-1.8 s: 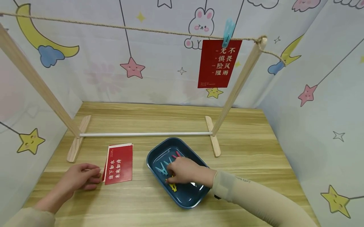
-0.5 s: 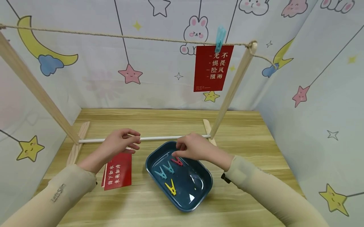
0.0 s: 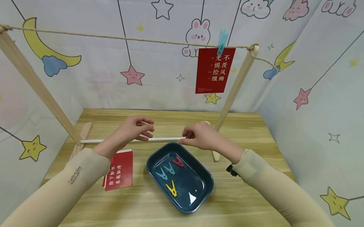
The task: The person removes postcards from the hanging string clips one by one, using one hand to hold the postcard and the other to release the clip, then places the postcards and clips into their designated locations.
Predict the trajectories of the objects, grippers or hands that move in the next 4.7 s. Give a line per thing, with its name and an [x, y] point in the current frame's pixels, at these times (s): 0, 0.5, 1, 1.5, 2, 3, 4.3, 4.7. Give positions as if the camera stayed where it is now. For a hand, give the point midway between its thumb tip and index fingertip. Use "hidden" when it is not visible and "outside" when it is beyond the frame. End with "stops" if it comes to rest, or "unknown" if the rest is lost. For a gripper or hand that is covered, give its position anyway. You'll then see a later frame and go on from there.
left hand: [151, 125] [163, 110] [177, 98] [187, 90] [195, 86] [201, 80] stops
right hand: [179, 140] [187, 122] [199, 103] [212, 76] [222, 52] [222, 32] [219, 34] [217, 35]

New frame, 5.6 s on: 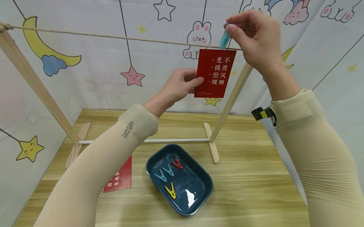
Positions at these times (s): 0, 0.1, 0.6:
red postcard with white Chinese text: [215, 74] [215, 74] [208, 78]
left hand: [201, 80] [200, 80] [195, 84]

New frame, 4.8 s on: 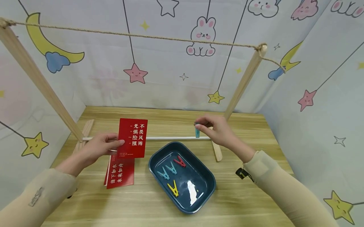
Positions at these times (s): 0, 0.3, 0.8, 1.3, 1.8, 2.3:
red postcard with white Chinese text: [132, 138] [126, 146] [123, 154] [121, 163] stops
light blue clothespin: [197, 131] [197, 141] [193, 155] [189, 171] [188, 176] [188, 181]
left hand: [123, 142] [118, 148] [115, 155] [113, 163] stops
right hand: [193, 125] [192, 134] [187, 148] [180, 165] [178, 171] [178, 174]

